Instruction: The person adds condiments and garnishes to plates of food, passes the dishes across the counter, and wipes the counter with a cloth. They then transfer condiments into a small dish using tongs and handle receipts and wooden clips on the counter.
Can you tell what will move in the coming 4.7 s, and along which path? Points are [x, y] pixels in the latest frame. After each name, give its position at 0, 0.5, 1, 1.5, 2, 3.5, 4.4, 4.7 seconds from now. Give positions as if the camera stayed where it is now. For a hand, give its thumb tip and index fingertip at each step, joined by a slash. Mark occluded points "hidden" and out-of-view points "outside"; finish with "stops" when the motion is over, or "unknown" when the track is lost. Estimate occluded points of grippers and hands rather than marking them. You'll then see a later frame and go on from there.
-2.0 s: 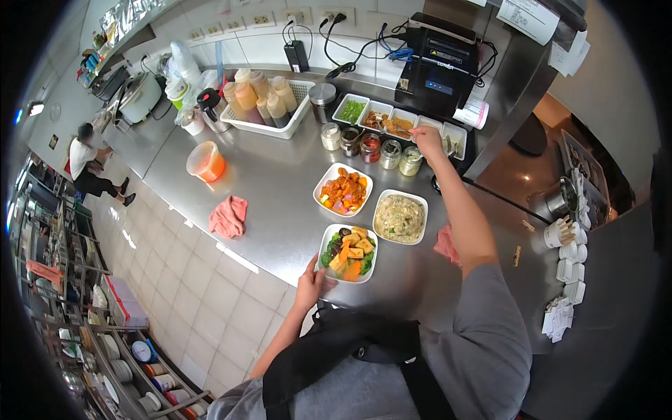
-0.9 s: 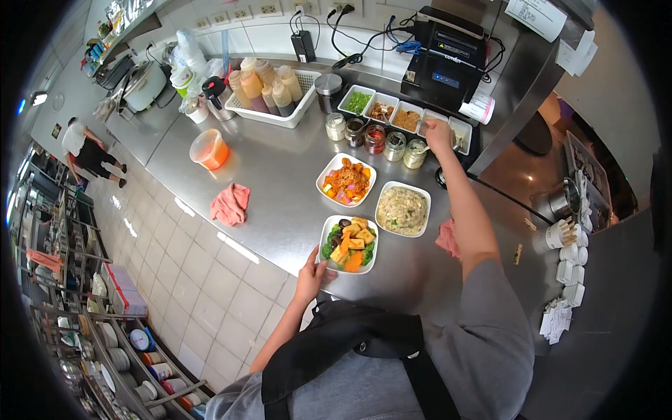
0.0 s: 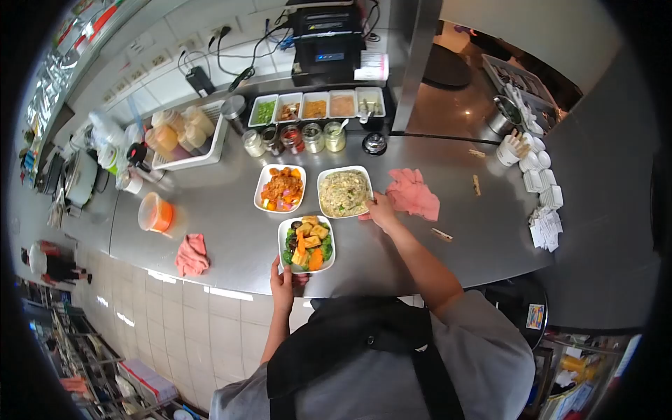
white plate of fried rice: [344, 192] [446, 143] [468, 120] [478, 105] stops
white plate of tofu and vegetables: [307, 245] [332, 235] [388, 201] [397, 197] [394, 202] [467, 85] stops
white plate of orange stir-fry: [280, 189] [280, 189] [280, 189] [280, 189] [280, 189] [346, 193] [482, 139] [483, 124]
left hand: [287, 266]/[281, 256] [298, 261]/[292, 252] [336, 250]/[324, 241] [353, 238]/[340, 230] [360, 235]/[343, 226] [333, 214]/[319, 213] [423, 203]/[423, 183] [407, 207]/[411, 193]
right hand: [367, 200]/[362, 197] [456, 159]/[452, 158] [465, 131]/[464, 131] [404, 217]/[399, 223] [394, 211]/[387, 215] [457, 190]/[457, 181] [472, 164]/[463, 167] [479, 151]/[471, 151]

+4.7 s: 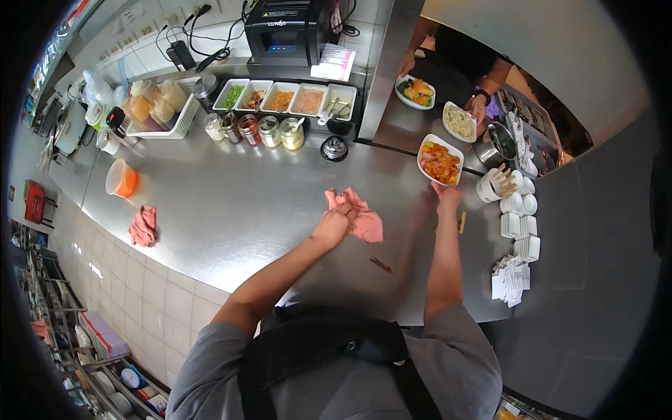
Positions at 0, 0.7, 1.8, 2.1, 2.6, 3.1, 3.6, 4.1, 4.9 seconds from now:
white plate of orange stir-fry: [440, 161] [457, 74] stops
large pink cloth: [356, 215] [280, 196] [192, 186] [210, 246] [136, 232] [117, 222] [152, 247] [230, 245] [249, 268]
left hand: [349, 226]/[357, 211] [271, 207]/[275, 197] [204, 186]/[198, 177] [218, 266]/[212, 250] [141, 228]/[132, 220] [122, 226]/[113, 219] [155, 258]/[146, 247] [239, 270]/[231, 251] [256, 289]/[250, 273]
right hand: [453, 180]/[445, 178] [431, 157]/[423, 158] [376, 235]/[370, 231] [336, 219]/[331, 216] [237, 235]/[237, 230] [220, 234]/[223, 230] [214, 230]/[215, 225] [269, 244]/[265, 238] [298, 266]/[298, 252]

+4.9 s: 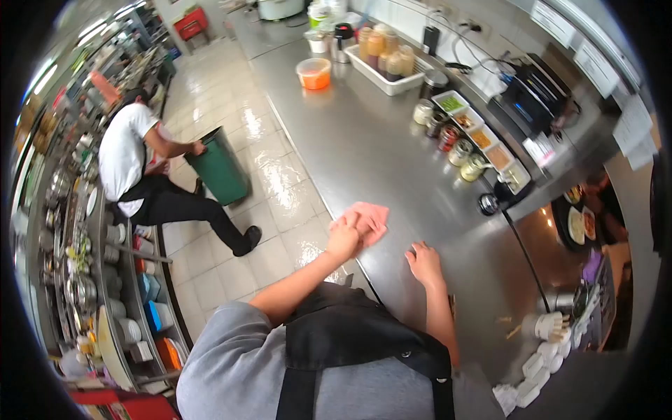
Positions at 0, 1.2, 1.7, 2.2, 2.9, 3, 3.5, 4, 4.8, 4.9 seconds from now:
large pink cloth: [363, 223] [394, 232] stops
wooden clip: [453, 306] [472, 324] [472, 327] [441, 278] [441, 273] [451, 275] [447, 277] [482, 308] [490, 325] [490, 326]
white paper receipt: [596, 68] [584, 58] [485, 243] [440, 260] [439, 262] [439, 262] [439, 263] [439, 263] [595, 100] [600, 97]
left hand: [357, 240]/[367, 226] [580, 52]/[568, 47] [476, 251]/[488, 245] [426, 269]/[438, 260] [424, 274]/[434, 260] [424, 273]/[435, 260] [425, 274]/[435, 260] [425, 273]/[440, 251] [586, 91]/[582, 81] [594, 84]/[589, 73]
right hand: [407, 254]/[415, 245] [466, 330]/[476, 325] [470, 330]/[475, 331] [443, 283]/[445, 282] [441, 277]/[444, 277] [453, 279]/[455, 279] [449, 279]/[451, 280] [483, 311]/[485, 310] [490, 330]/[495, 328] [489, 331]/[494, 329]

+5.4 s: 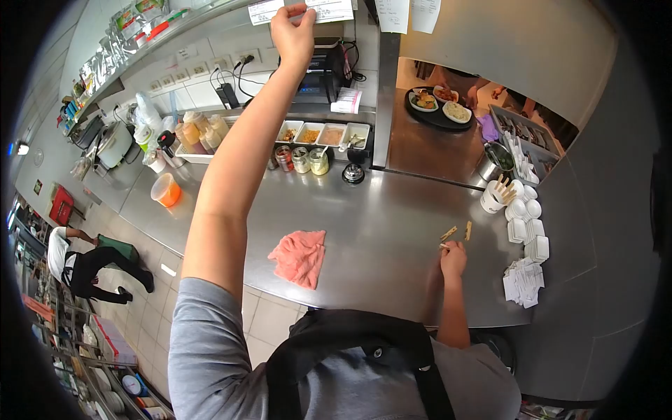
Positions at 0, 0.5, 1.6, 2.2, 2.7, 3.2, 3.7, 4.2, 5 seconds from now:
short white paper receipt: [265, 12] [267, 10] [286, 12] stops
small white rectangular dish: hidden hidden hidden hidden hidden hidden [310, 214] [291, 217] [291, 217]
glass jar of white condiment: [255, 155] [255, 155] [255, 155] [255, 155] [255, 155] [255, 155] [255, 155] [255, 155] [241, 182]
left hand: [312, 13]/[304, 7] [263, 16]/[261, 20] [287, 23]/[256, 19] [305, 256]/[302, 243] [305, 260]/[301, 248] [303, 256]/[303, 247] [254, 188]/[243, 173] [251, 165]/[239, 147] [249, 187]/[235, 177]
right hand: [446, 250]/[448, 245] [445, 250]/[447, 245] [445, 250]/[447, 246] [446, 250]/[456, 240] [512, 232]/[515, 232] [505, 231]/[508, 227] [321, 220]/[319, 218] [333, 152]/[334, 148] [349, 159]/[349, 155]

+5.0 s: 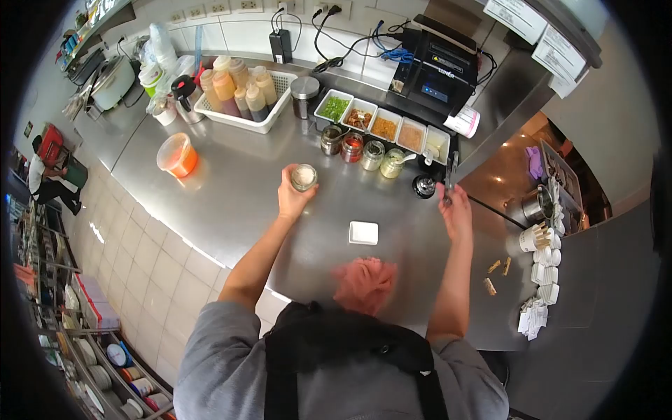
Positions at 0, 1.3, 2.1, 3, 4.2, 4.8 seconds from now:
glass jar of white condiment: [303, 177] [321, 251] [341, 248] [348, 224] [335, 232] [345, 234]
metal tongs: [448, 178] [398, 272] [357, 255] [379, 235] [382, 238] [360, 243]
left hand: [316, 186]/[295, 168] [330, 260]/[311, 236] [336, 259]/[333, 234] [345, 234]/[343, 210] [334, 239]/[327, 218] [345, 244]/[342, 221]
right hand: [451, 191]/[449, 182] [404, 287]/[406, 270] [363, 270]/[368, 256] [389, 244]/[389, 233] [388, 245]/[390, 236] [367, 254]/[372, 241]

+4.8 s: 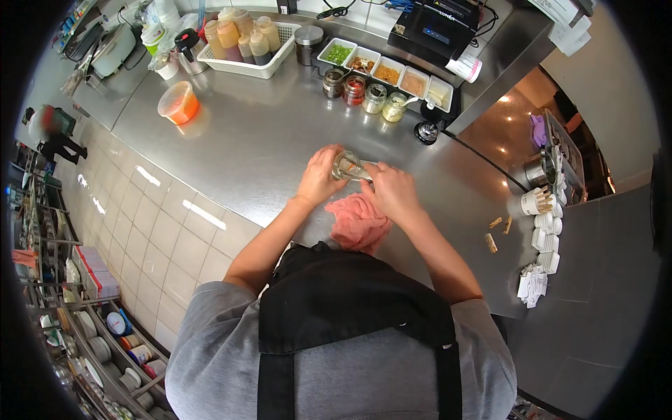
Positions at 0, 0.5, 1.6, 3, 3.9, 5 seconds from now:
glass jar of white condiment: [344, 165] [343, 166] [335, 165] [330, 164] [329, 165] [307, 139]
metal tongs: [359, 171] [355, 170] [368, 172] [376, 173] [374, 164] [439, 112]
left hand: [344, 177]/[341, 150] [345, 178]/[339, 151] [339, 175]/[327, 152] [335, 177]/[322, 152] [334, 177]/[320, 153] [320, 144]/[299, 134]
right hand: [366, 182]/[372, 170] [362, 179]/[363, 167] [376, 181]/[380, 170] [385, 180]/[386, 175] [381, 171]/[384, 167] [441, 118]/[436, 120]

